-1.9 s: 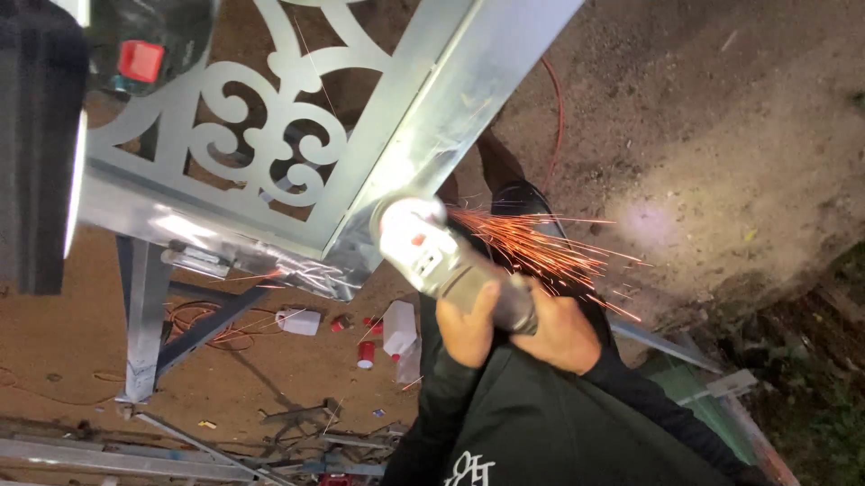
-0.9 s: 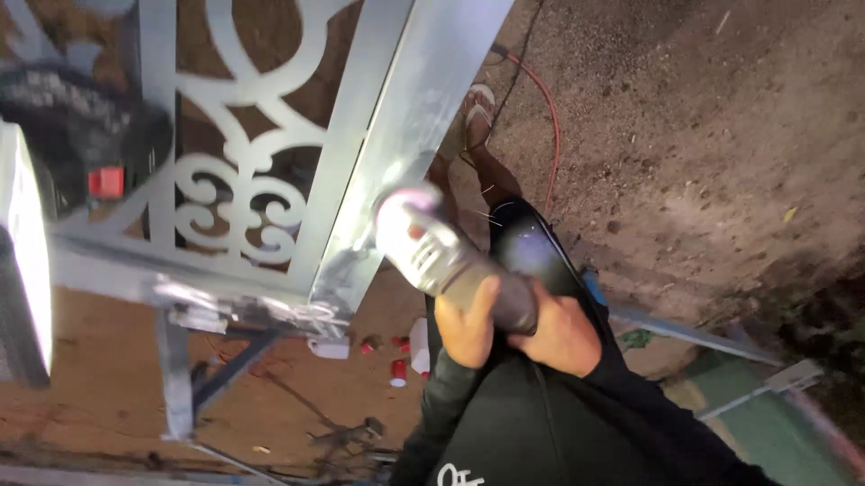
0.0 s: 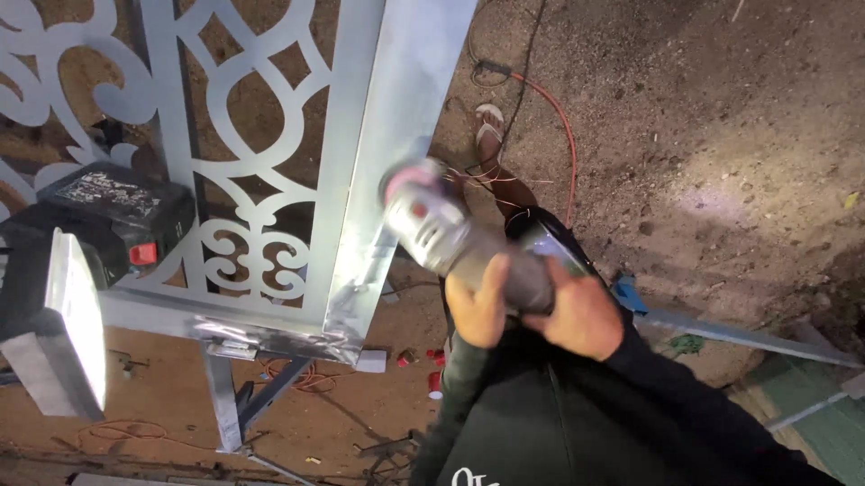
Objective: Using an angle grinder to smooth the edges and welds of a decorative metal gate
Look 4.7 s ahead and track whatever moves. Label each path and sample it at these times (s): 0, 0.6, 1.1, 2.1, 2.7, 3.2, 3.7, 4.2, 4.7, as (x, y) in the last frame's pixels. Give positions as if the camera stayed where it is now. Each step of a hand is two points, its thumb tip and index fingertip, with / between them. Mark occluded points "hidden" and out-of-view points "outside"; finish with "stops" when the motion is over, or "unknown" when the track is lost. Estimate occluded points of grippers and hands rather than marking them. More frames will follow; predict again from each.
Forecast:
grey angle grinder: (457, 240) (468, 194) (459, 217) (476, 212) (458, 262) (462, 256) (441, 288) (437, 292) (434, 301)
left hand: (500, 261)/(485, 251) (522, 222)/(493, 203) (519, 224)/(503, 210) (509, 265)/(484, 234) (476, 318)/(468, 287) (472, 322)/(475, 285) (456, 331)/(456, 298) (445, 340)/(460, 306) (443, 355)/(456, 312)
right hand: (515, 324)/(536, 267) (528, 280)/(566, 217) (530, 292)/(551, 237) (538, 298)/(575, 246) (526, 334)/(543, 288) (531, 324)/(554, 284) (515, 346)/(525, 294) (521, 346)/(518, 302) (515, 355)/(514, 312)

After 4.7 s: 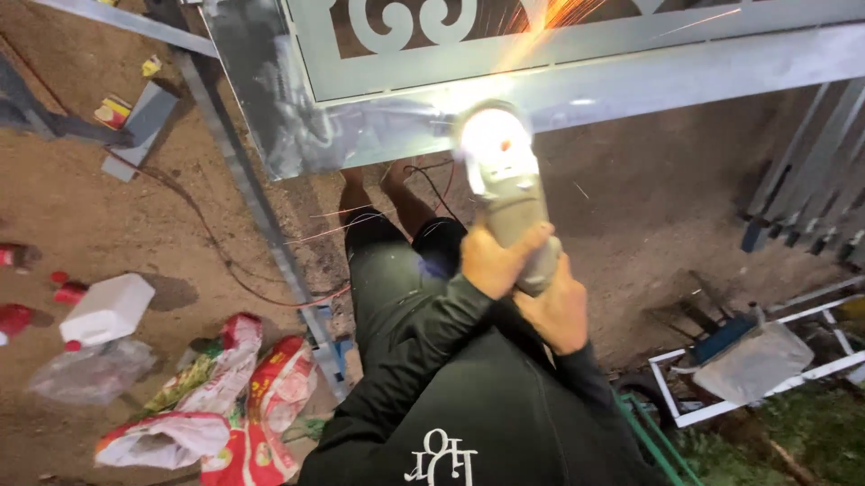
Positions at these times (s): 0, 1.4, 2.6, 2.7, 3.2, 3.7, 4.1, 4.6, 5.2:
grey angle grinder: (510, 193) (489, 183) (462, 193) (488, 197) (488, 190) (480, 185) (489, 191) (517, 201) (462, 204)
left hand: (553, 229)/(506, 218) (520, 219)/(478, 228) (524, 223)/(472, 231) (535, 227)/(483, 234) (535, 219)/(484, 224) (530, 216)/(487, 217) (551, 233)/(501, 216) (551, 237)/(506, 223) (491, 251)/(452, 235)
right hand: (509, 289)/(550, 255) (481, 282)/(518, 247) (484, 287)/(518, 246) (497, 293)/(528, 254) (488, 283)/(521, 244) (494, 283)/(520, 244) (493, 286)/(528, 267) (496, 287)/(530, 268) (439, 294)/(478, 272)

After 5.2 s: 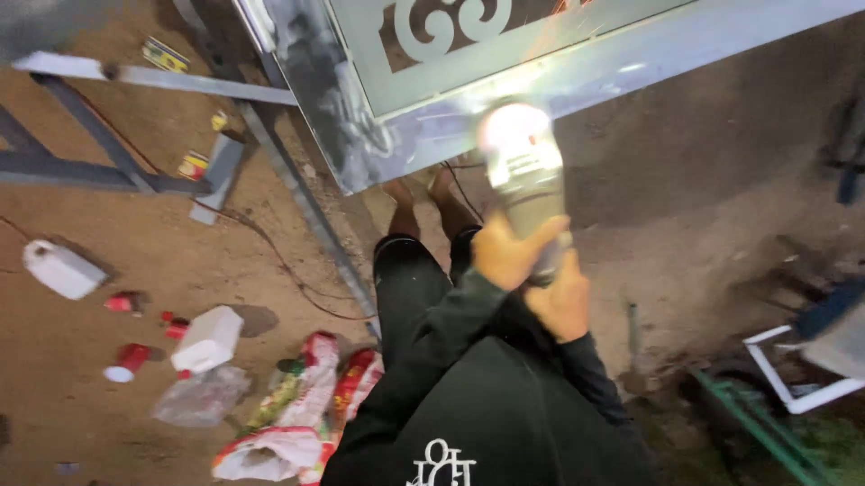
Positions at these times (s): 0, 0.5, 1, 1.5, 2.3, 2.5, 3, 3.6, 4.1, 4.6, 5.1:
grey angle grinder: (527, 186) (561, 183) (576, 183) (505, 197) (510, 197) (430, 228) (488, 210) (455, 218) (465, 211) (478, 211) (448, 218)
left hand: (569, 224)/(522, 218) (588, 224)/(541, 210) (601, 217)/(548, 212) (544, 230)/(512, 251) (554, 235)/(512, 224) (473, 253)/(443, 268) (539, 242)/(495, 242) (503, 235)/(464, 246) (505, 235)/(472, 253) (519, 234)/(493, 257) (500, 232)/(456, 245)
right hand: (515, 279)/(552, 252) (528, 276)/(567, 253) (540, 275)/(574, 251) (518, 289)/(543, 260) (521, 288)/(551, 264) (477, 302)/(499, 257) (515, 296)/(547, 259) (496, 295)/(523, 251) (502, 298)/(527, 249) (511, 300)/(536, 257) (501, 297)/(517, 249)

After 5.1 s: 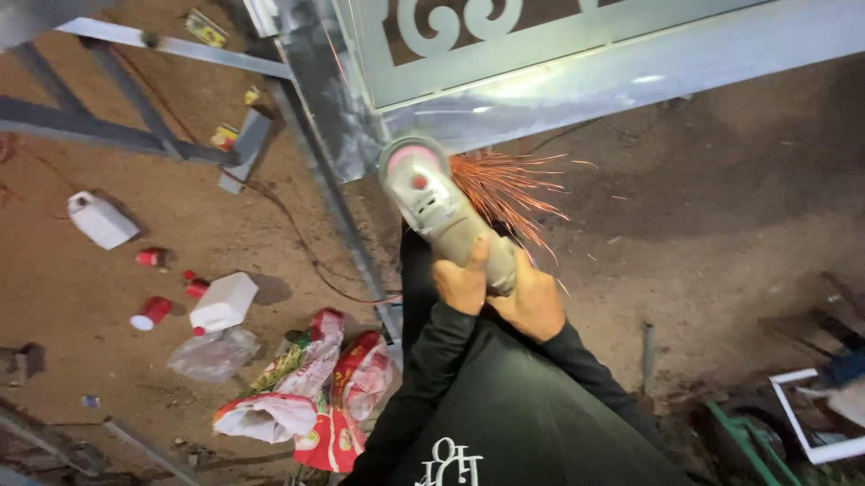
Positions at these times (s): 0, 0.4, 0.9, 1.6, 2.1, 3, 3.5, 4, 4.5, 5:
grey angle grinder: (443, 216) (512, 191) (426, 215) (361, 207) (377, 227) (355, 181) (379, 198) (426, 220) (453, 139) (430, 123)
left hand: (492, 236)/(452, 244) (533, 236)/(498, 236) (427, 259)/(405, 234) (368, 249)/(347, 217) (384, 270)/(366, 243) (371, 232)/(347, 226) (386, 249)/(367, 233) (410, 274)/(407, 224) (413, 171)/(420, 146) (374, 165)/(349, 183)
right hand: (488, 301)/(509, 255) (504, 284)/(543, 254) (417, 303)/(457, 269) (369, 298)/(409, 256) (378, 316)/(414, 283) (359, 287)/(404, 246) (372, 299)/(407, 272) (436, 321)/(475, 274) (564, 210)/(555, 111) (563, 178)/(553, 89)

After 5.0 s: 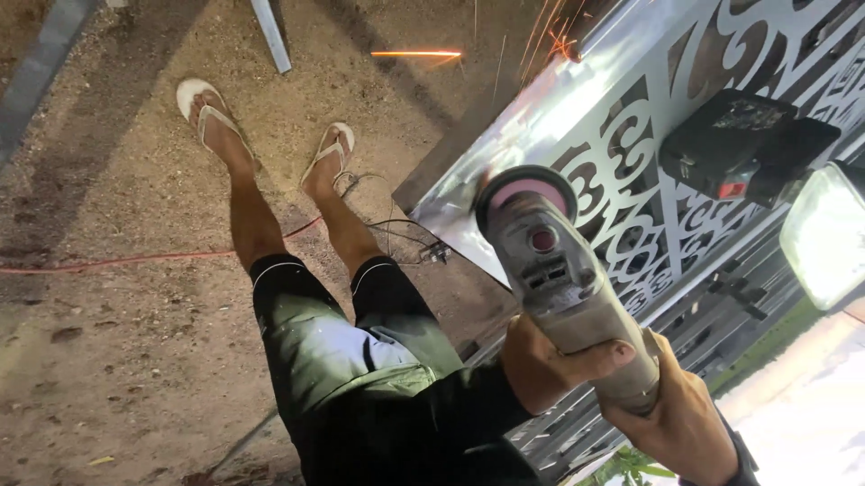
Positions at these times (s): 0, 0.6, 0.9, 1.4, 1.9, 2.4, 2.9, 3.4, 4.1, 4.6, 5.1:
grey angle grinder: (565, 288) (571, 286) (575, 291) (560, 234) (561, 227) (560, 217) (558, 228) (554, 218) (553, 228) (559, 219) (565, 218)
left hand: (628, 351)/(636, 369) (621, 350)/(609, 307) (618, 350)/(601, 334) (628, 314)/(614, 253) (631, 291)/(625, 245) (628, 298)/(608, 229) (628, 301)/(625, 253) (621, 301)/(606, 241) (622, 296)/(603, 231) (637, 301)/(628, 248) (629, 289)/(626, 253)
right hand: (601, 406)/(629, 340) (598, 408)/(638, 333) (603, 407)/(638, 337) (600, 293)/(632, 236) (610, 268)/(637, 209) (607, 260)/(643, 201) (614, 269)/(638, 202) (608, 264)/(632, 202) (610, 268)/(634, 205) (610, 262)/(635, 207) (614, 265)/(643, 202)

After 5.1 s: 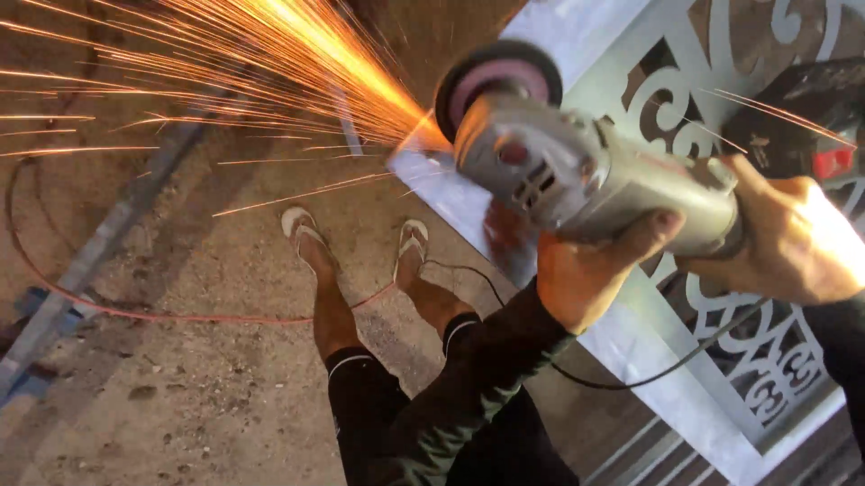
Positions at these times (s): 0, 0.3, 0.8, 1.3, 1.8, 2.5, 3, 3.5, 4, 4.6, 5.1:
grey angle grinder: (588, 178) (574, 185) (560, 185) (547, 182) (572, 253) (523, 313) (464, 314) (515, 287) (467, 274) (472, 285) (497, 267)
left hand: (673, 215)/(660, 173) (666, 216)/(650, 164) (655, 210)/(646, 158) (635, 209)/(609, 144) (657, 324)/(627, 281) (589, 354)/(513, 307) (533, 361)/(475, 332) (570, 311)/(500, 272) (564, 307)/(517, 301) (563, 318)/(532, 301) (566, 291)/(547, 285)
right hand: (683, 264)/(703, 170) (675, 264)/(682, 166) (669, 260)/(681, 164) (651, 257)/(660, 160) (635, 370)/(646, 294) (523, 463)/(540, 386) (494, 425)/(518, 356) (475, 429)/(514, 387) (465, 419)/(505, 361) (466, 423)/(508, 384) (453, 424)/(500, 375)

